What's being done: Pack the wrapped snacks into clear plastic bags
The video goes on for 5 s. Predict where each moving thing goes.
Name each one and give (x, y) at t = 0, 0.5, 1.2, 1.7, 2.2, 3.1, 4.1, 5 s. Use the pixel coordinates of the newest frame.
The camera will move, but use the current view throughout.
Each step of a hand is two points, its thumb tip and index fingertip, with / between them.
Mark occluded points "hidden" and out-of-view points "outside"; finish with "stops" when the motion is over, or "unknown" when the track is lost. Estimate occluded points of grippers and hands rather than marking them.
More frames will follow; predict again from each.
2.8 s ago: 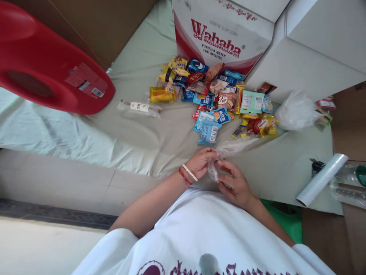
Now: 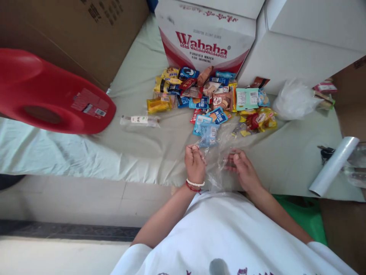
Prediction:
clear plastic bag: (216, 159) (210, 165) (229, 166) (232, 168) (235, 164) (218, 165) (219, 164) (221, 165)
brown and white snack packet: (221, 101) (221, 101) (221, 101) (221, 101) (221, 101) (221, 101) (221, 101) (244, 116)
left hand: (194, 144)/(198, 149) (189, 167)/(181, 163) (206, 165)/(213, 157) (211, 161)/(210, 169) (222, 179)/(225, 170) (197, 155)/(194, 166) (209, 167)/(207, 155) (202, 185)/(205, 152)
right hand: (232, 156)/(231, 152) (230, 156)/(232, 154) (234, 141)/(228, 140) (231, 145)/(232, 144) (220, 143)/(224, 143) (229, 166)/(224, 167) (236, 190)/(229, 175) (243, 120)/(245, 111)

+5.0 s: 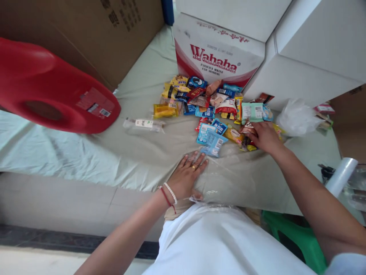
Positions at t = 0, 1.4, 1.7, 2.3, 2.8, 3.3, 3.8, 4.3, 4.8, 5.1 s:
clear plastic bag: (223, 177) (225, 179) (223, 181) (220, 182) (221, 180) (217, 181) (217, 183) (216, 182) (220, 182) (216, 182)
flat light blue snack packet: (205, 112) (197, 113) (212, 91) hidden hidden (221, 176) (214, 177) stops
flat light blue snack packet: (206, 134) (206, 134) (206, 134) (206, 134) (206, 134) (206, 134) (206, 134) (206, 134) (205, 136) (250, 168)
right hand: (247, 133)/(249, 124) (200, 114)/(197, 113) (212, 89)/(207, 87) (197, 110)/(198, 99) unknown

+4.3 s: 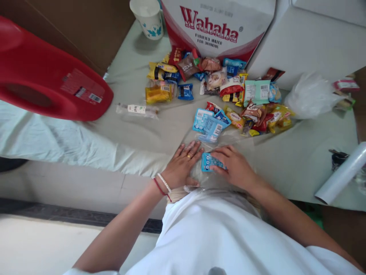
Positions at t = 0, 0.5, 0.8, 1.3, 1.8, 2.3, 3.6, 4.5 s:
clear plastic bag: (214, 168) (218, 168) (215, 168) (215, 165) (210, 167) (216, 169) (213, 159) (215, 160)
flat light blue snack packet: (202, 120) (202, 120) (250, 152) (214, 162) (210, 162) (214, 162) stops
left hand: (200, 185)/(204, 150) (200, 187)/(203, 151) (200, 185)/(204, 150) (200, 183)/(204, 150) (196, 180)/(204, 151) (183, 184)/(197, 174) (189, 157)/(179, 142) (194, 166)/(203, 161)
right hand: (213, 163)/(210, 153) (206, 110)/(203, 109) (252, 142)/(255, 139) (214, 167)/(212, 154) (209, 173)/(207, 157) (241, 193)/(234, 185) (233, 145)/(231, 134) (223, 146)/(219, 145)

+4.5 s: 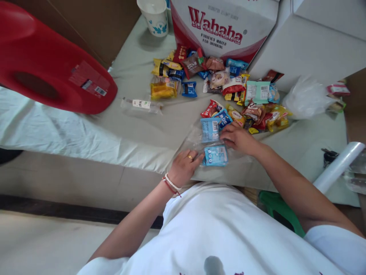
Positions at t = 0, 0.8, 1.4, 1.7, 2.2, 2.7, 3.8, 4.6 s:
clear plastic bag: (216, 155) (216, 152) (220, 159) (222, 156) (211, 152) (210, 154) hidden (333, 103)
flat light blue snack packet: (215, 156) (215, 155) (212, 156) (215, 155) (210, 151) (209, 153) hidden (333, 103)
left hand: (196, 161)/(204, 156) (198, 149)/(191, 138) (198, 159)/(206, 157) (216, 162)/(221, 156) (212, 165)/(213, 165) (210, 158)/(207, 153) unknown
right hand: (224, 142)/(220, 141) (216, 148)/(212, 149) (222, 169)/(209, 167) (235, 158)/(232, 149) (213, 150)/(209, 149) (217, 149)/(212, 151) unknown

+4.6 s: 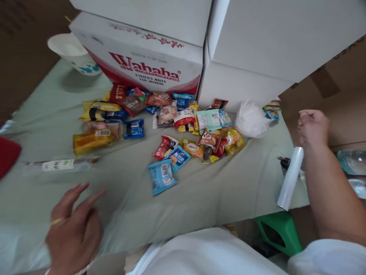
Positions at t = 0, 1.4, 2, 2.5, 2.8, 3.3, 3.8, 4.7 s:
clear plastic bag: hidden (251, 122) (181, 205) (183, 197) (183, 195) (192, 199) (195, 196) (195, 195)
left hand: (99, 209)/(104, 185) (113, 243)/(120, 230) (182, 214)/(179, 204) (169, 208)/(168, 206) (153, 206)/(150, 205) (146, 217)/(143, 208) (188, 209)/(187, 199) (186, 195)/(184, 191)
right hand: (298, 110)/(294, 111) (250, 127)/(251, 128) (174, 230)/(178, 231) (188, 200)/(190, 195) (203, 187)/(206, 183) (196, 189)/(202, 183) (204, 181)/(206, 175) (200, 186)/(202, 184)

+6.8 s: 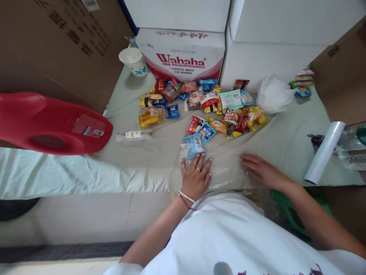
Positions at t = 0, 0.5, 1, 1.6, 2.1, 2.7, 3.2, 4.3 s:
clear plastic bag: (220, 168) (221, 169) (216, 169) (214, 169) (214, 170) (210, 169) (202, 168) (201, 168)
red snack packet: (195, 125) (194, 123) (196, 118) (198, 113) stops
pale pink snack packet: (196, 98) (196, 98) (196, 98) (196, 98) (201, 96) (208, 159) (212, 159) hidden
dark snack packet with white edge: hidden hidden hidden hidden (190, 103) (190, 103) (190, 103) (203, 158)
left hand: (211, 173)/(213, 160) (211, 173)/(210, 159) (204, 162)/(205, 149) (205, 163)/(203, 149) (204, 164)/(204, 150) (199, 164)/(198, 149) (197, 166)/(191, 148) (196, 166)/(191, 148)
right hand: (245, 169)/(238, 163) (197, 145)/(188, 147) unknown

